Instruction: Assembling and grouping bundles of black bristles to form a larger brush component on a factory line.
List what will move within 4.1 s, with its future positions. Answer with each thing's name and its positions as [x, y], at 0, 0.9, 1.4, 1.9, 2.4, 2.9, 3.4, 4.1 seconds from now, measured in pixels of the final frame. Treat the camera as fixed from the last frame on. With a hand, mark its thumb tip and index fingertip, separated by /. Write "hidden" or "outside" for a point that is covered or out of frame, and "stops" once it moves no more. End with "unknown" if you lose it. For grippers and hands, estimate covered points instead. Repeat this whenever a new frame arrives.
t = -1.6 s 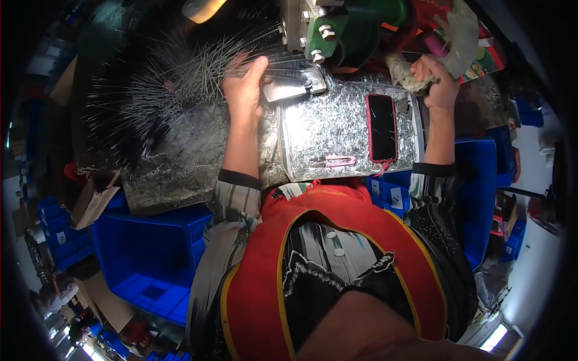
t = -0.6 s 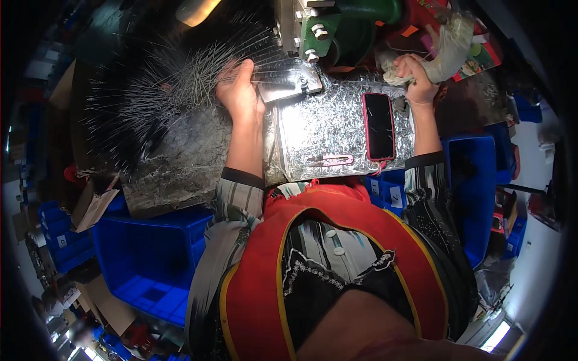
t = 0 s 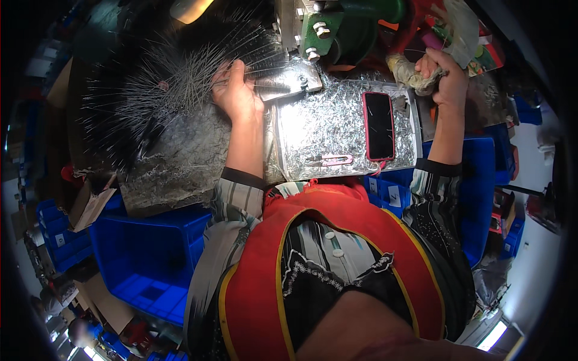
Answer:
bundle of black wire-stem brushes: [266, 69] [263, 68] [263, 66] [265, 63] [264, 63] [268, 60] [266, 58] [261, 58]
left hand: [239, 65]/[230, 60] [239, 64]/[236, 64] [238, 64]/[235, 65] [245, 59]/[242, 58] [243, 60]/[240, 59] [250, 57]/[245, 55] [246, 55]/[243, 53] [233, 59]/[233, 60]
right hand: [430, 49]/[431, 64] [426, 48]/[432, 70] [434, 48]/[435, 62] [423, 50]/[427, 69] [432, 46]/[434, 59] [422, 59]/[418, 61] [430, 48]/[431, 61] [419, 57]/[418, 69]

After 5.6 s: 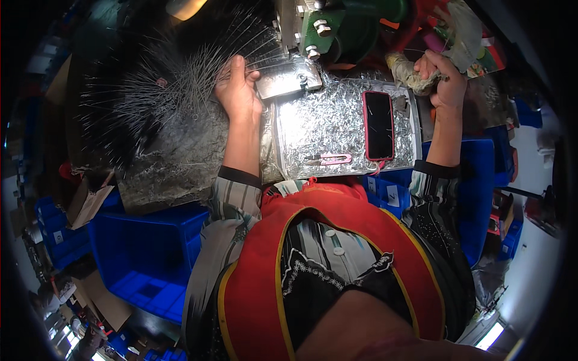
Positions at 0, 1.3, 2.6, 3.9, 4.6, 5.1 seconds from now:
bundle of black wire-stem brushes: [264, 57] [263, 63] [207, 68] [158, 156] [197, 137] [478, 139]
red handwheel with cloth-wrapped rim: [435, 31] [431, 27] [421, 20] stops
left hand: [238, 59]/[238, 59] [244, 60]/[242, 60] [214, 95]/[179, 72] [188, 148]/[181, 149] [368, 204]/[374, 202] [308, 153]/[302, 126]
right hand: [427, 52]/[424, 60] [424, 50]/[425, 65] [289, 136]/[294, 140] [226, 152]/[232, 149] [218, 176]/[224, 147] [450, 155]/[451, 165]

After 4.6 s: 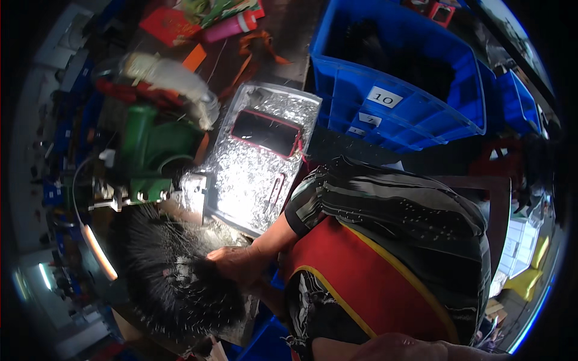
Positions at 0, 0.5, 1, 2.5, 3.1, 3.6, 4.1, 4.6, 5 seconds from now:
bundle of black wire-stem brushes: [197, 291] [298, 16] [377, 42] hidden hidden hidden hidden hidden hidden
large bundle of black wire-stem brushes: hidden hidden hidden [142, 276] [139, 292] [130, 308] [147, 354] [189, 316] [191, 310]
left hand: [337, 177]/[340, 169] [253, 219]/[230, 212] [262, 222]/[252, 217] [149, 243]/[145, 270] [144, 259]/[138, 257] [132, 278]/[130, 277] [144, 324]/[137, 325] [201, 289]/[198, 293] [208, 282]/[204, 284]
right hand: [233, 292]/[215, 277] [309, 63]/[328, 61] [383, 39]/[383, 36] [174, 256]/[176, 249] [149, 256]/[145, 258] [158, 256]/[153, 264] [152, 262]/[152, 266] [175, 228]/[171, 224] [170, 235]/[171, 228]

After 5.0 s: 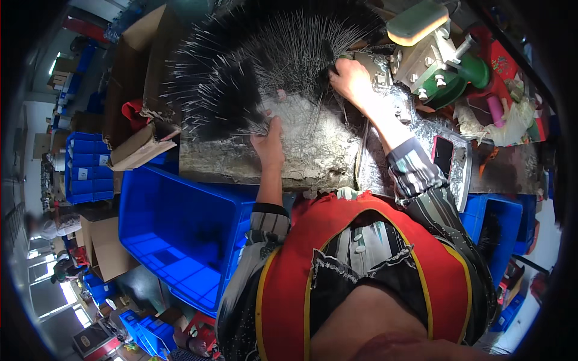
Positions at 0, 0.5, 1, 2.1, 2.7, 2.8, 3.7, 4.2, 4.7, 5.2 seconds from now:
large bundle of black wire-stem brushes: [228, 101] [231, 93] [232, 89] [225, 93] [220, 98] [223, 96] [237, 94] [196, 142] [277, 90] [151, 160]
small bundle of black wire-stem brushes: [329, 61] [326, 81] [327, 77] [299, 81] [319, 98] [321, 96] [336, 111] [343, 94] [341, 132] [338, 72]
left hand: [277, 118]/[269, 113] [280, 119]/[272, 112] [281, 118]/[273, 112] [276, 118]/[267, 111] [272, 118]/[266, 113] [275, 118]/[268, 111] [283, 122]/[273, 119] [244, 149]/[237, 148] [327, 123]/[329, 114] [217, 125]/[207, 120]
right hand: [333, 71]/[339, 71] [322, 99]/[330, 108] [320, 95]/[332, 100] [311, 112]/[314, 110] [341, 135]/[346, 135] [332, 129]/[341, 135] [351, 140]/[352, 152] [356, 137]/[355, 145] [365, 173]/[350, 159] [361, 124]/[351, 116]

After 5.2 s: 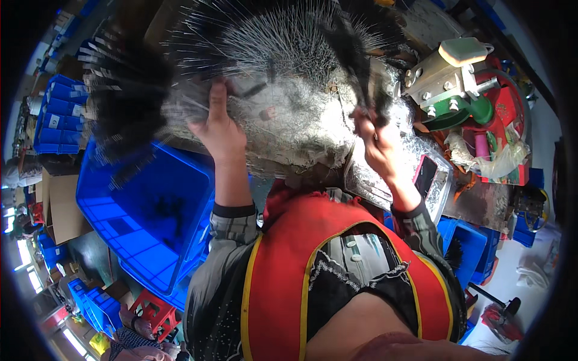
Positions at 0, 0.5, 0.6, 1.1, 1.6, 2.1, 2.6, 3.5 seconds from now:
large bundle of black wire-stem brushes: [135, 104] [210, 90] [207, 91] [235, 68] [218, 62] [237, 52] [295, 65] [237, 77]
small bundle of black wire-stem brushes: [357, 68] [263, 65] [267, 67] [282, 53] [302, 36] [337, 37] [341, 70] [365, 57]
left hand: [221, 82]/[210, 75] [236, 134]/[231, 120] [245, 111]/[238, 108] [266, 109]/[264, 105] [252, 101]/[250, 95] [288, 104]/[285, 95] [322, 122]/[327, 112] [296, 101]/[292, 94]
right hand: [365, 122]/[356, 112] [284, 82]/[291, 78] [295, 81]/[301, 79] [278, 65]/[274, 54] [339, 54]/[343, 48] [324, 72]/[316, 84] [324, 101]/[326, 112] [337, 87]/[340, 95]

